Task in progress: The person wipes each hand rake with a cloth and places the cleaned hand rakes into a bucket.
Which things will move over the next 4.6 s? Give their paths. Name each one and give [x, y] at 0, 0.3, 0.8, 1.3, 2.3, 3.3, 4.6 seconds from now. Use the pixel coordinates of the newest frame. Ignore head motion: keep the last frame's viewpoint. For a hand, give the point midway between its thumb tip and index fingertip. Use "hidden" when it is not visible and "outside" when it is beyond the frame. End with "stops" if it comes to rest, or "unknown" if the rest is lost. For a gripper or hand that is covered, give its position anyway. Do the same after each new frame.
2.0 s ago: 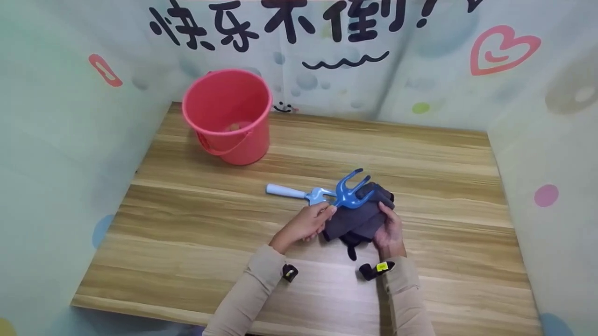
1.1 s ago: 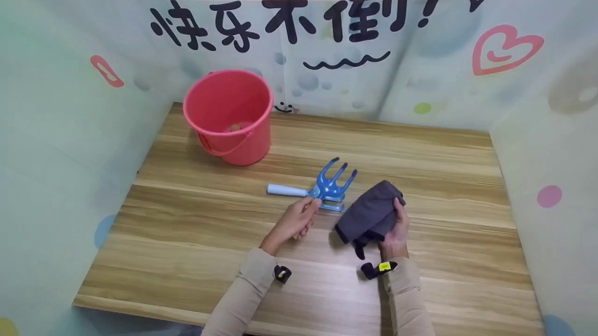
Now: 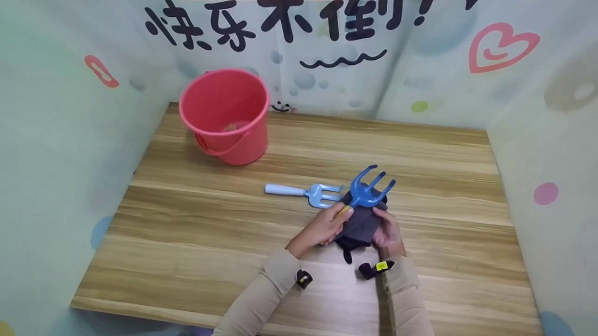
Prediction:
blue hand rake with yellow handle: [355, 203] [353, 203] [349, 208] [334, 215] [346, 205] [334, 211] [352, 210]
dark gray cloth: [360, 222] [360, 221] [363, 211] [361, 209] [355, 225] [364, 214] [353, 226]
left hand: [348, 209] [346, 210] [342, 214] [326, 221] [339, 212] [325, 217] [342, 215]
right hand: [367, 198] [368, 196] [375, 190] [376, 190] [365, 198] [375, 189] [364, 196]

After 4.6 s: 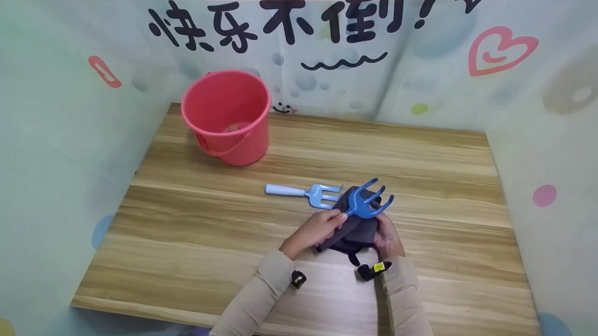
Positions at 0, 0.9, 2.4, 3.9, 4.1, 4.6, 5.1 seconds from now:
blue hand rake with yellow handle: [352, 211] [343, 214] [341, 201] [326, 194] [332, 195] [344, 199] [341, 204]
dark gray cloth: [353, 227] [360, 214] [359, 213] [379, 194] [364, 204] [356, 211] [369, 206]
left hand: [342, 216] [333, 218] [330, 205] [317, 201] [321, 201] [331, 205] [330, 207]
right hand: [364, 197] [373, 191] [369, 179] [381, 163] [366, 169] [361, 176] [367, 168]

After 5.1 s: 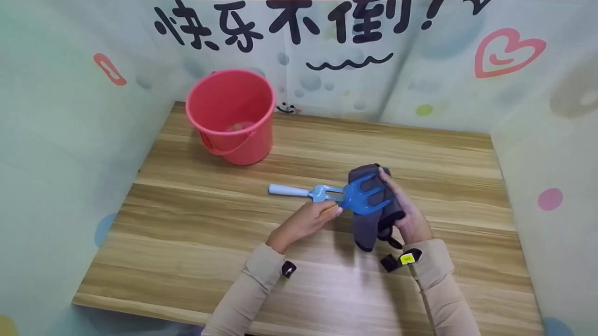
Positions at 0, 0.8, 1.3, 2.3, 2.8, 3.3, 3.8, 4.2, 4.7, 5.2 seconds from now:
blue hand rake with yellow handle: [346, 204] [342, 204] [337, 195] [342, 204] [339, 204] [331, 188] [348, 201] [340, 205] [334, 205] [306, 171]
dark gray cloth: [374, 207] [387, 195] [366, 196] [362, 187] [369, 182] [373, 199] [374, 201] [375, 202] [382, 191] [381, 211]
left hand: [334, 208] [332, 208] [329, 197] [334, 209] [328, 207] [325, 197] [337, 207] [331, 208] [324, 205] [297, 176]

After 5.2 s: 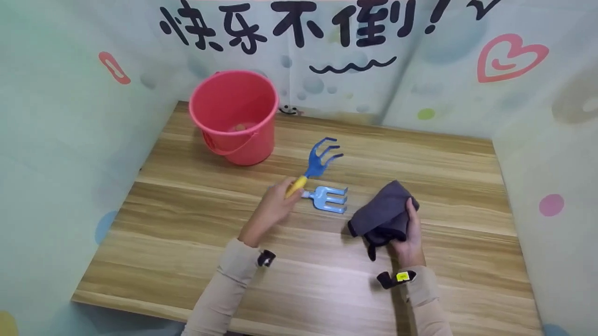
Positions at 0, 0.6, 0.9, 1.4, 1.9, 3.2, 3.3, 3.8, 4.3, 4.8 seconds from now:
blue hand rake with yellow handle: [308, 174] [260, 123] [247, 105] [232, 112] hidden [230, 127] stops
light blue hand rake: [311, 195] [311, 195] [311, 195] [311, 195] [311, 195] [315, 195] [314, 193] [327, 185] [337, 191] [337, 190]
dark gray cloth: [383, 215] [382, 216] [381, 216] [381, 216] [381, 216] [381, 216] [380, 216] [365, 207] [354, 205] [358, 205]
left hand: [300, 178] [250, 125] [236, 110] [232, 112] [236, 110] [300, 192] [302, 192] [321, 189] [332, 193] [331, 192]
right hand: [401, 189] [398, 192] [398, 192] [398, 192] [397, 192] [392, 195] [389, 196] [366, 184] [349, 185] [353, 183]

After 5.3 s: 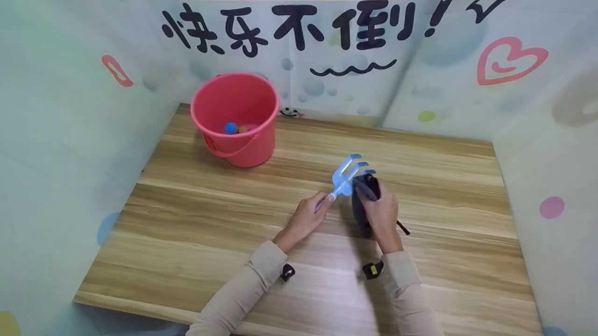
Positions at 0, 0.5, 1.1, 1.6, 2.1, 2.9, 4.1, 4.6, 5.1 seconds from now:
light blue hand rake: [335, 193] [336, 198] [330, 195] [334, 195] [336, 198] [343, 200] [339, 198] [341, 203] [346, 206]
dark gray cloth: [365, 202] [372, 194] [372, 201] [351, 208] [365, 205] [377, 189] [359, 204] [370, 196] [372, 190]
left hand: [331, 195] [332, 199] [325, 197] [331, 197] [331, 200] [337, 203] [334, 201] [338, 207] [344, 210]
right hand: [362, 180] [373, 182] [371, 177] [346, 185] [363, 185] [379, 180] [356, 183] [370, 180] [371, 181]

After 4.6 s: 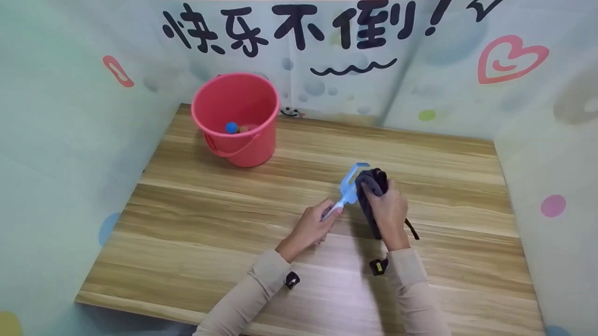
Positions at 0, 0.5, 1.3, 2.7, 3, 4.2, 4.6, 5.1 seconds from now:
dark gray cloth: [371, 195] [373, 190] [357, 204] [371, 184] [391, 179] [367, 182] [375, 185] [366, 206]
right hand: [371, 179] [372, 180] [351, 182] [375, 173] [388, 165] [369, 174] [379, 175] [361, 186]

